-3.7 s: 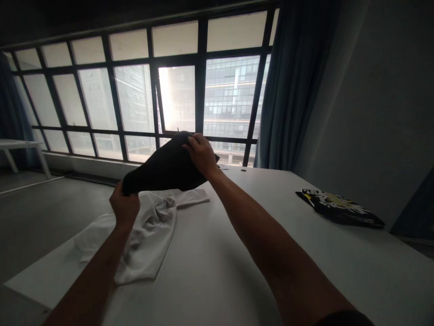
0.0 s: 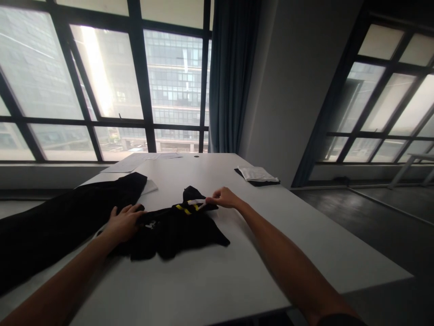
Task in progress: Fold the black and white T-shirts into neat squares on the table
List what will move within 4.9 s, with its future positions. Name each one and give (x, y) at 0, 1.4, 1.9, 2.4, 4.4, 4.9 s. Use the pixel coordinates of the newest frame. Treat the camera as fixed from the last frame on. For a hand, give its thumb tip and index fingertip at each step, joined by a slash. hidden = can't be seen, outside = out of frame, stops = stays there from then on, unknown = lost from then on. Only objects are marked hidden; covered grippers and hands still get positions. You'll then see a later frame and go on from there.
black T-shirt with yellow and white print: (173, 228) hidden (9, 253) stops
white T-shirt: (258, 174) (258, 174) (258, 174) (259, 171) (179, 200) (138, 202)
right hand: (205, 200)/(213, 203) (180, 172)/(184, 160) (246, 185)/(247, 183) (242, 181)/(244, 180) (225, 198)/(221, 194) (239, 182)/(240, 178)

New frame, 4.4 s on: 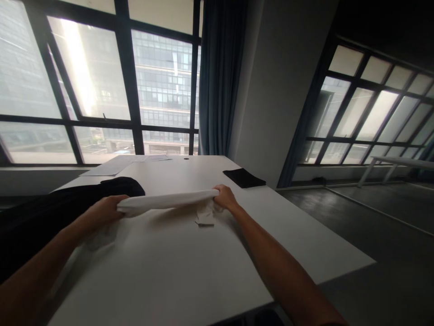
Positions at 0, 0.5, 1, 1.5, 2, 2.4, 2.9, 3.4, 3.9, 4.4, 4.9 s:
white T-shirt: (166, 203) (121, 206) (70, 210) stops
black T-shirt with white logo: (244, 177) (244, 177) (234, 180) (185, 224) (190, 212) (175, 217) (183, 206) (187, 201) (192, 219) (57, 166) (63, 194)
right hand: (214, 199)/(209, 195) (227, 183)/(228, 179) (218, 193)/(216, 190) (199, 210)/(197, 210) (207, 196)/(207, 188) (214, 196)/(212, 194) (213, 204)/(210, 200) (245, 194)/(246, 185) (228, 217)/(224, 210) (156, 179)/(158, 162) (169, 200)/(169, 196)

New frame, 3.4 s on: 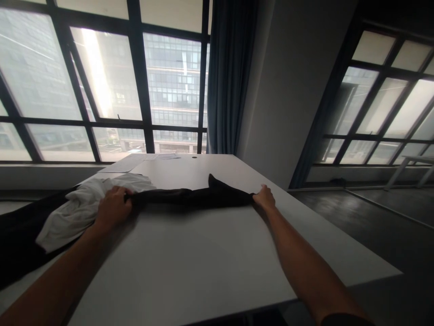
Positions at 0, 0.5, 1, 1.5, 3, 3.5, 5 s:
black T-shirt with white logo: (193, 197) (202, 215) (84, 163) (96, 187) (205, 216) (207, 216) (182, 207)
left hand: (131, 198)/(133, 194) (161, 224)/(163, 211) (63, 177)/(54, 163) (102, 186)/(105, 180) (171, 218)/(166, 219) (183, 218)/(184, 212) (145, 222)/(155, 211)
right hand: (254, 193)/(255, 184) (235, 216)/(231, 208) (165, 176)/(167, 159) (177, 197)/(177, 193) (224, 202)/(226, 199) (216, 203)/(219, 203) unknown

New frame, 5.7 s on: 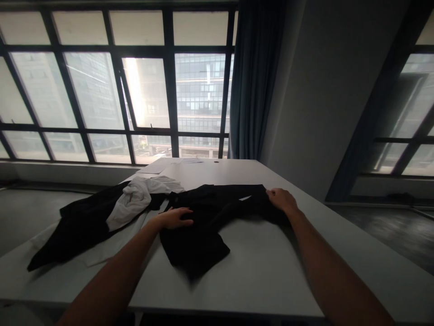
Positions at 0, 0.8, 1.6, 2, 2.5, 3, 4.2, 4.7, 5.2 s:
black T-shirt with white logo: (210, 215) (226, 237) (229, 222) (227, 210) (224, 198) (219, 200) (228, 208) (229, 214) (232, 206)
left hand: (190, 227)/(193, 213) (206, 216)/(207, 214) (209, 203)/(204, 197) (207, 196)/(206, 192) (202, 207)/(201, 200) (187, 233)/(197, 217) (187, 238)/(194, 230) (185, 231)/(184, 230) unknown
right hand: (271, 188)/(270, 191) (256, 218)/(255, 208) (254, 209)/(253, 198) (251, 199)/(254, 194) (265, 206)/(265, 206) (280, 201)/(276, 200) (305, 212)/(298, 209) (317, 221)/(312, 218) (292, 206)/(292, 198)

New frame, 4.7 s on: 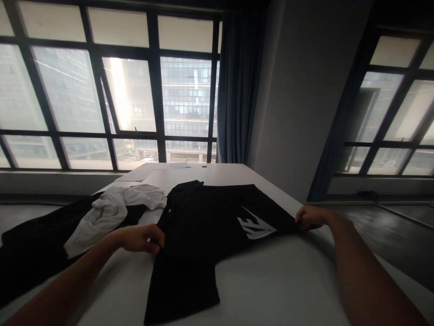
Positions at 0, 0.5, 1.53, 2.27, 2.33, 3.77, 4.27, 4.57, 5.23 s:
black T-shirt with white logo: (214, 225) (219, 213) (221, 215) (221, 215) (221, 215) (222, 227) (220, 240) (229, 238) (218, 228)
right hand: (301, 226)/(296, 223) (277, 211)/(277, 203) (287, 216)/(282, 204) (290, 220)/(282, 213) (291, 221)/(282, 214) (271, 223)/(267, 216) (265, 213)/(262, 210) (265, 212)/(263, 210) (267, 209)/(264, 205)

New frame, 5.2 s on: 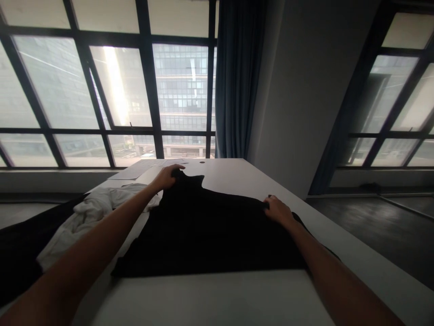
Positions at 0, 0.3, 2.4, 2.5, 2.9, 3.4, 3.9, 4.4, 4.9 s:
black T-shirt with white logo: (214, 231) (219, 237) (242, 220) (235, 221) (227, 221) (209, 220) (190, 220) (197, 213) (193, 223)
left hand: (177, 179)/(183, 169) (163, 226)/(167, 222) (188, 212)/(193, 205) (181, 203)/(184, 197) (219, 227)/(212, 213) unknown
right hand: (266, 209)/(263, 204) (275, 214)/(269, 210) unknown

